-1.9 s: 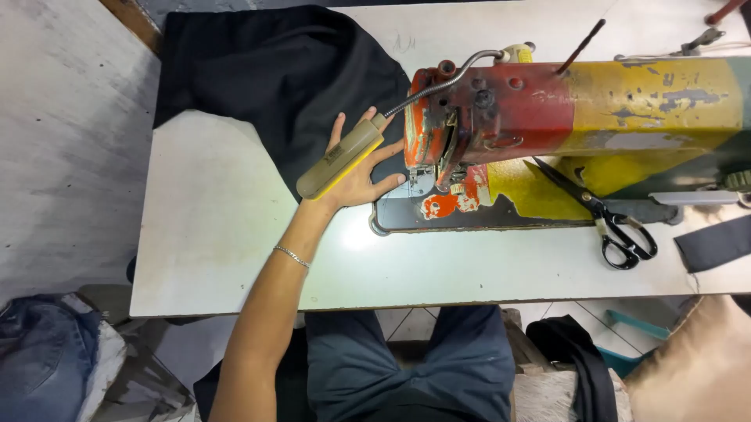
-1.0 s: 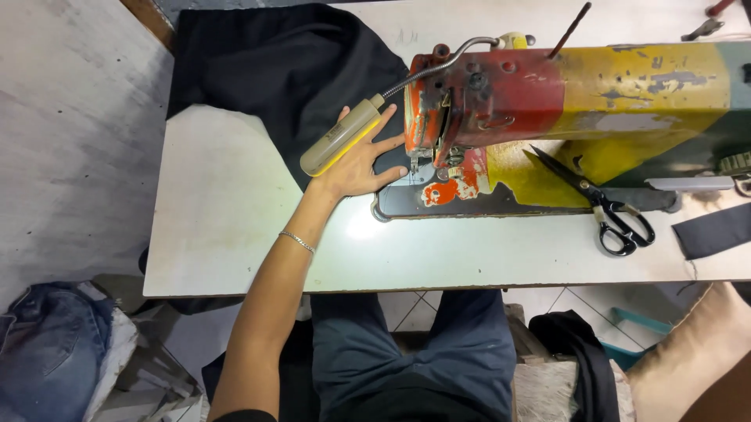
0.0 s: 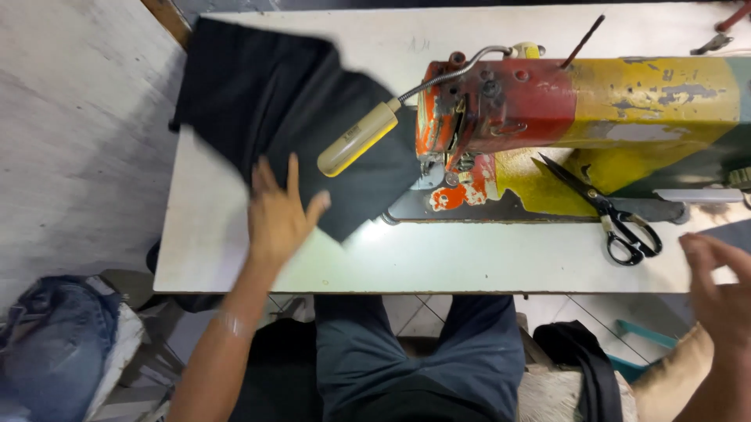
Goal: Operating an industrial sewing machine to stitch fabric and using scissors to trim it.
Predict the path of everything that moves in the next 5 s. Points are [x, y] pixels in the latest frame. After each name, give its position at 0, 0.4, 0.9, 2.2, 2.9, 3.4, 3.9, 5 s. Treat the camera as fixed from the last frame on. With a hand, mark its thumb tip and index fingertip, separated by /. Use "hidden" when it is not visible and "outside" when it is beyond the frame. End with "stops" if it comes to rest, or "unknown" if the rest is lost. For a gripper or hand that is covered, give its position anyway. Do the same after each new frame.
black fabric panel: [299, 129] [294, 231] [288, 225] [295, 218] [295, 224] [291, 223] [294, 221] [298, 208]
black tailor's scissors: [603, 207] [599, 216] [541, 251] [566, 218] [570, 201] stops
left hand: [326, 200]/[294, 162] [259, 228]/[231, 215] [407, 156]/[394, 161] [258, 192]/[223, 171] [374, 244]/[372, 223] [368, 214]/[359, 175] [406, 218]/[395, 179] [306, 198]/[274, 166]
right hand: [668, 250]/[667, 237] [610, 267]/[620, 237] [534, 297]/[544, 249] [561, 264]/[567, 238] [427, 251]/[412, 235] [432, 257]/[419, 239] [435, 259]/[421, 240] [426, 242]/[418, 229]

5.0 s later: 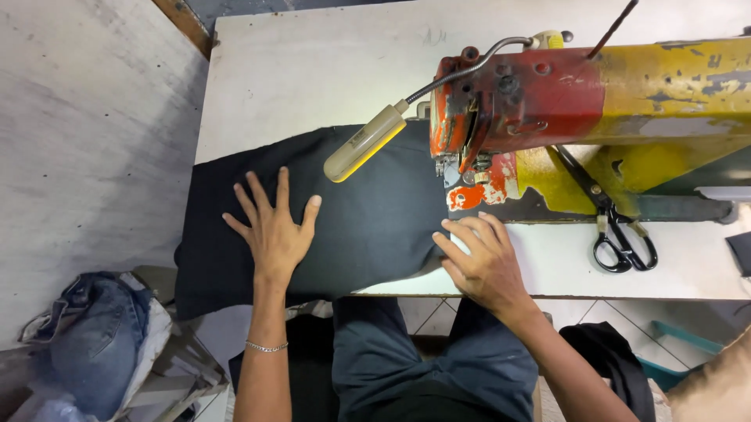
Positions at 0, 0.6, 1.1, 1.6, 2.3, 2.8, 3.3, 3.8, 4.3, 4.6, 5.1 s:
black fabric panel: [315, 217] [315, 221] [314, 223] [317, 214] [307, 162] [301, 168] [296, 167] [255, 192] [261, 215] [256, 226] [266, 244]
black tailor's scissors: [603, 204] [603, 204] [603, 204] [603, 204] [603, 204] [603, 204] [603, 204] [600, 212] [404, 290] [385, 278] [372, 251]
left hand: [322, 206]/[290, 174] [432, 231]/[426, 186] [429, 232]/[425, 187] [429, 224]/[426, 179] [423, 168]/[419, 126] [418, 166]/[416, 116] [411, 160]/[406, 112] [340, 175]/[314, 122] [351, 214]/[306, 141] [351, 227]/[307, 155] [363, 277]/[327, 193]
right hand: [445, 250]/[436, 237] [446, 266]/[435, 257] [439, 266]/[432, 256] [439, 257]/[440, 249] [513, 225]/[509, 207] unknown

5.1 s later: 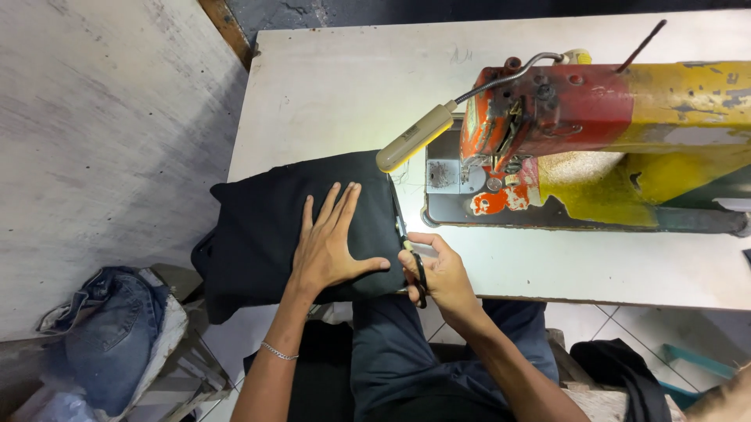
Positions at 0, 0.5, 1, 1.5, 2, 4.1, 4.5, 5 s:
black fabric panel: [299, 232] [271, 223] [291, 239] [302, 227] [329, 161] hidden hidden hidden
black fabric panel: [616, 373] [616, 373] [616, 373] [616, 373] [616, 373] [636, 389] [559, 379] [329, 324]
black tailor's scissors: [405, 240] [636, 224] [644, 222] stops
left hand: [390, 269]/[359, 187] [325, 208]/[297, 165] [339, 248]/[326, 205] [352, 194]/[311, 166] [396, 161]/[385, 110] outside [486, 406]/[487, 355] [141, 266]/[142, 210]
right hand: [404, 253]/[409, 242] [616, 271]/[628, 250] [386, 223]/[385, 192] [525, 288]/[548, 261] [505, 274]/[517, 249] [643, 393]/[668, 405] [532, 402]/[538, 404] outside/[498, 373]

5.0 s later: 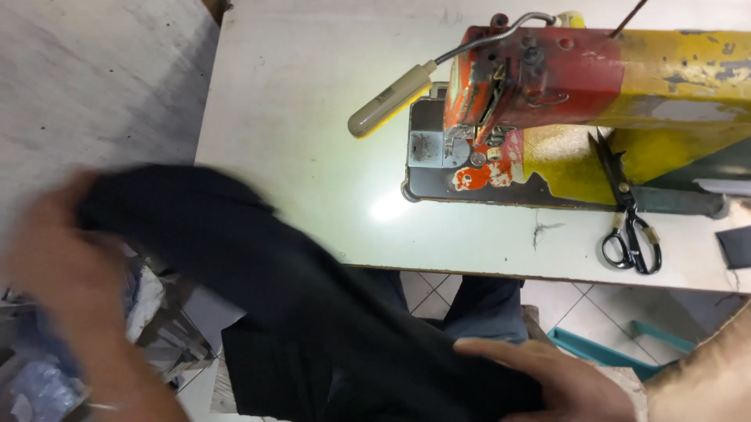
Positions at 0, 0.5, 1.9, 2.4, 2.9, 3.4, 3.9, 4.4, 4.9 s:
black fabric panel: [299, 293] [254, 157] [305, 106] [349, 13] [347, 106] [339, 138] [338, 130] [354, 124] [383, 121]
left hand: [92, 230]/[89, 168] [205, 242]/[151, 284] [334, 214]/[323, 167] [391, 22]/outside [384, 202]/[354, 157] [415, 173]/[412, 130] [427, 129]/[441, 113] [453, 110]/[446, 53] [423, 80]/[422, 32]
right hand: outside/[469, 342] [334, 171]/[355, 127] [382, 220]/[369, 216] [428, 216]/[428, 211] [411, 225]/[425, 186] [419, 240]/[425, 249] [447, 161]/[450, 160] [471, 142]/[493, 134] [429, 210]/[481, 154]

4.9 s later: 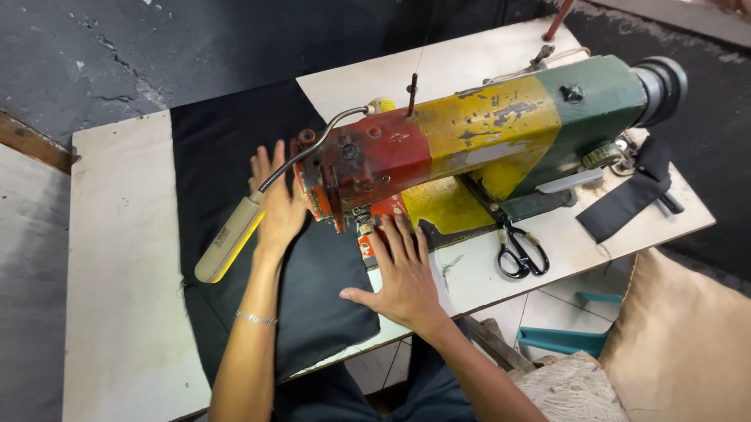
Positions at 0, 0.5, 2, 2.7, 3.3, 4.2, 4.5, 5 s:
black fabric panel: [270, 229] [262, 244] [261, 255] stops
black tailor's scissors: [503, 223] [503, 223] [509, 237] [529, 248] [470, 297] [497, 295] [484, 310] [464, 319]
black fabric strip: [620, 205] [620, 205] [404, 235] [409, 249] [406, 250] [406, 246] [405, 248] [403, 252]
black fabric strip: hidden hidden [406, 364] [396, 360] [394, 365] [386, 345] [385, 349] [393, 337]
left hand: [295, 180]/[278, 141] [204, 283]/[185, 249] [389, 325]/[409, 293] [391, 355]/[393, 345] [389, 357]/[392, 345] [384, 338]/[379, 293] [388, 340]/[375, 289] [405, 343]/[368, 285]
right hand: [341, 298]/[369, 229] [417, 303]/[416, 279] [464, 212]/[473, 191] [479, 229]/[478, 221] [388, 318]/[413, 312] [421, 299]/[440, 294] [400, 314]/[414, 305] [391, 333]/[401, 318]

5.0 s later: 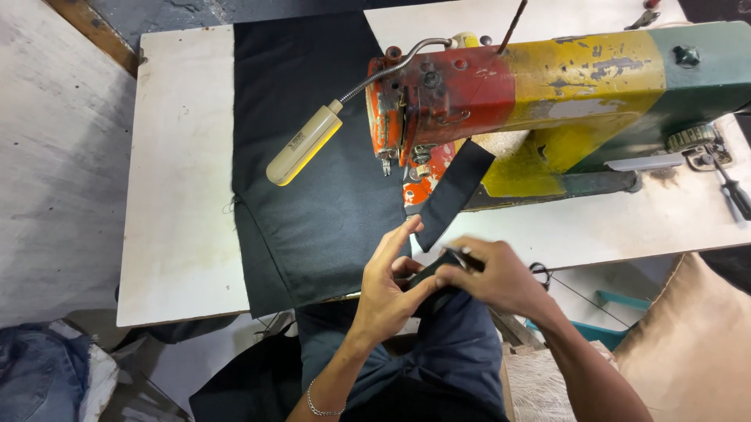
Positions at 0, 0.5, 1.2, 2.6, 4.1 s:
black tailor's scissors: [505, 270] [556, 247] [536, 263] [543, 270] [549, 282]
black fabric strip: [454, 195] [455, 187] [466, 176] stops
black fabric strip: [432, 272] [433, 229] [432, 227] [438, 234] [452, 220]
left hand: [445, 277]/[416, 218] [438, 270]/[445, 241] [441, 295]/[442, 231] [429, 271]/[441, 227] [452, 273]/[455, 208]
right hand: [429, 269]/[440, 259] [487, 207]/[492, 211] [451, 272]/[462, 264] [456, 266]/[470, 262] [457, 256]/[474, 252]

